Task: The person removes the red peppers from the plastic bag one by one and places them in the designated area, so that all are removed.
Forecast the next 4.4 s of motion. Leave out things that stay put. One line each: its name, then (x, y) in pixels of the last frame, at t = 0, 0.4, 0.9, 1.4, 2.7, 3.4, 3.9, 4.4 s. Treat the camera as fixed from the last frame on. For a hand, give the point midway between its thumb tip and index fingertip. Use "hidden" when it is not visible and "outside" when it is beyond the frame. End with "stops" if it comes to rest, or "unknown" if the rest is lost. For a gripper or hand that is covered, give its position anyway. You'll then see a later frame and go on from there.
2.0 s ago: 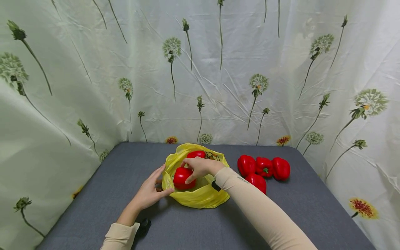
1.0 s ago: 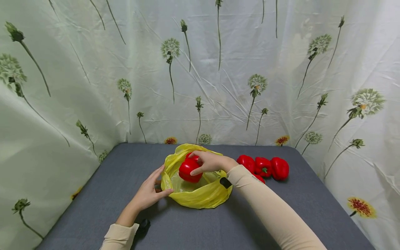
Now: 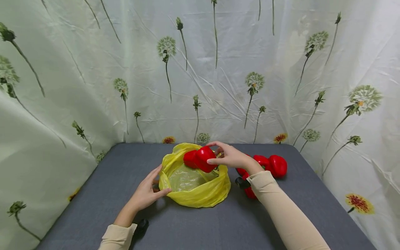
red bell pepper: (206, 159) (216, 154) (235, 156) (250, 160) (272, 177) (274, 183) (272, 185) (271, 185)
right hand: (205, 154) (218, 149) (238, 152) (255, 156) (279, 175) (280, 181) (278, 183) (277, 184)

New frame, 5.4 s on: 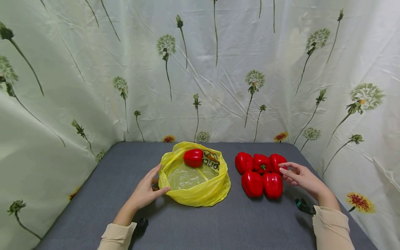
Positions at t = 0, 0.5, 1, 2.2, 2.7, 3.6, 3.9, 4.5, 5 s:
red bell pepper: (194, 158) (194, 158) (194, 158) (193, 158) (193, 157) (191, 164) (190, 167) stops
right hand: (279, 170) (258, 153) (229, 150) (193, 153) (192, 153) (191, 158) stops

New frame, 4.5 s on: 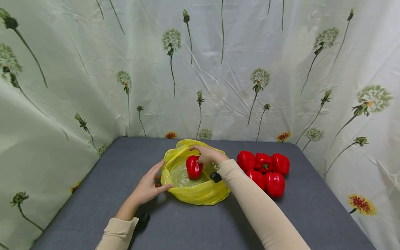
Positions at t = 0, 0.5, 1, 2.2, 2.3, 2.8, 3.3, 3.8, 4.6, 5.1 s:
red bell pepper: (194, 167) (193, 167) (193, 167) (192, 168) (192, 167) (191, 167) (194, 160) (199, 154) (216, 147) (232, 147)
right hand: (192, 157) (194, 157) (193, 162) (191, 169) (190, 169) (189, 165) (192, 158) (199, 149) (219, 143) (235, 142)

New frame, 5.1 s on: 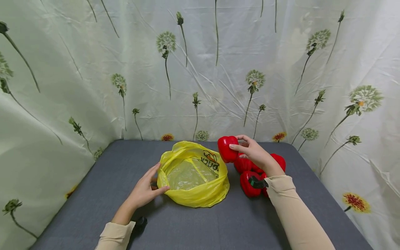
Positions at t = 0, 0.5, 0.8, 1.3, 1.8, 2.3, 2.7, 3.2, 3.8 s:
red bell pepper: (228, 149) (250, 150) (262, 157) (276, 163) (288, 169) (292, 176) (293, 184) (291, 188) hidden
right hand: (231, 143) (253, 145) (265, 149) (281, 158) (294, 164) (299, 172) (299, 180) (295, 183) unknown

